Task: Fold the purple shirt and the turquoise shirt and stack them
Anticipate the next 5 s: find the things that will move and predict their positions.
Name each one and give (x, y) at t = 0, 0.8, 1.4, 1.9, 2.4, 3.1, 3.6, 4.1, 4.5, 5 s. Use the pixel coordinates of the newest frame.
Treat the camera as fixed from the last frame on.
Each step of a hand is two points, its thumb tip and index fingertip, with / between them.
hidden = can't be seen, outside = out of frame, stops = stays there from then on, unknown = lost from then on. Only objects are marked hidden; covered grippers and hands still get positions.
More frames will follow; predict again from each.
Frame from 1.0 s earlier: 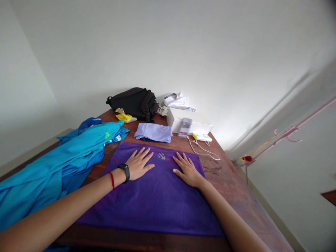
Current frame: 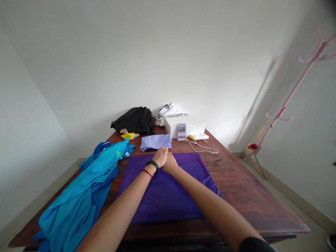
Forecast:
left hand: (167, 148)/(169, 149) (167, 162)/(165, 155) (167, 162)/(163, 155) (222, 207)/(216, 185) (219, 204)/(214, 188) (224, 211)/(216, 184) (251, 247)/(235, 206) (228, 251)/outside (157, 166)/(156, 162) (144, 163)/(139, 157)
right hand: (159, 160)/(158, 149) (181, 157)/(185, 152) (192, 159)/(195, 154) (198, 161)/(197, 155) (212, 165)/(212, 169) (238, 213)/(241, 219) (227, 199)/(232, 207) (197, 185)/(198, 187) (186, 163)/(186, 158) (193, 163)/(195, 157)

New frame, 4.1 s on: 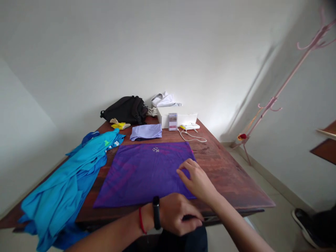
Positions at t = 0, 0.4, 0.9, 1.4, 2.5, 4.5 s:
purple shirt: (150, 173) (150, 173) (150, 173) (150, 173) (145, 179) (133, 238)
left hand: (199, 224)/(203, 225) (144, 154)/(144, 151) (133, 152)/(129, 146) (120, 200)/(124, 178) (95, 209)/(101, 199) (44, 179)/(51, 167)
right hand: (179, 170)/(179, 172) (173, 151)/(174, 146) (181, 152)/(184, 145) (188, 166)/(188, 158) (217, 196)/(214, 193) (261, 171)/(257, 167)

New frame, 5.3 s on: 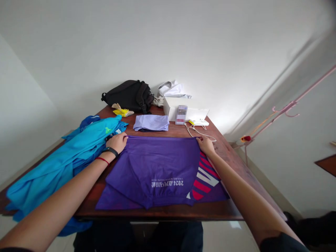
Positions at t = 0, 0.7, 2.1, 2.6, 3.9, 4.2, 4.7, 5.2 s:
purple shirt: (162, 174) (154, 181) (138, 184) (173, 171) (188, 172) (188, 172) (201, 170) (197, 172)
left hand: (128, 137)/(127, 138) (109, 205)/(112, 188) (104, 198)/(99, 210) (185, 193)/(182, 198) (186, 139)/(188, 139) (190, 138)/(189, 137) (203, 133)/(199, 132) (198, 136)/(197, 136)
right hand: (198, 138)/(197, 139) (137, 161)/(140, 162) unknown

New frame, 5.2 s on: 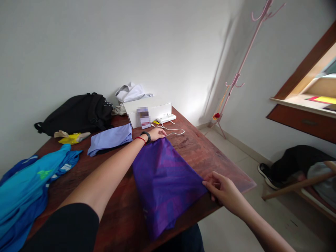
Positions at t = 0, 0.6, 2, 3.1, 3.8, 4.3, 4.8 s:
left hand: (166, 136)/(166, 136) (165, 138)/(165, 137) (166, 211)/(168, 177) (149, 167)/(148, 156) (148, 168)/(146, 155) unknown
right hand: (202, 182)/(206, 185) (202, 186)/(208, 191) (165, 156)/(167, 145) (159, 149)/(159, 142) (155, 160)/(152, 150) (155, 158)/(152, 150) (155, 157)/(152, 150)

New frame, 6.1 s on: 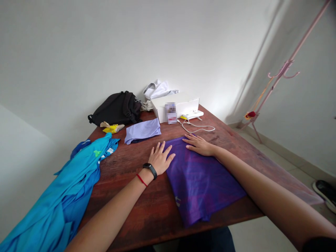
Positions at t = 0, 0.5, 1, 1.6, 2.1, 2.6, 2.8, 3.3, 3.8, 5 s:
left hand: (175, 156)/(173, 146) (201, 192)/(202, 167) (213, 231)/(222, 198) (215, 237)/(225, 204) (202, 188)/(198, 165) (199, 186)/(195, 165) stops

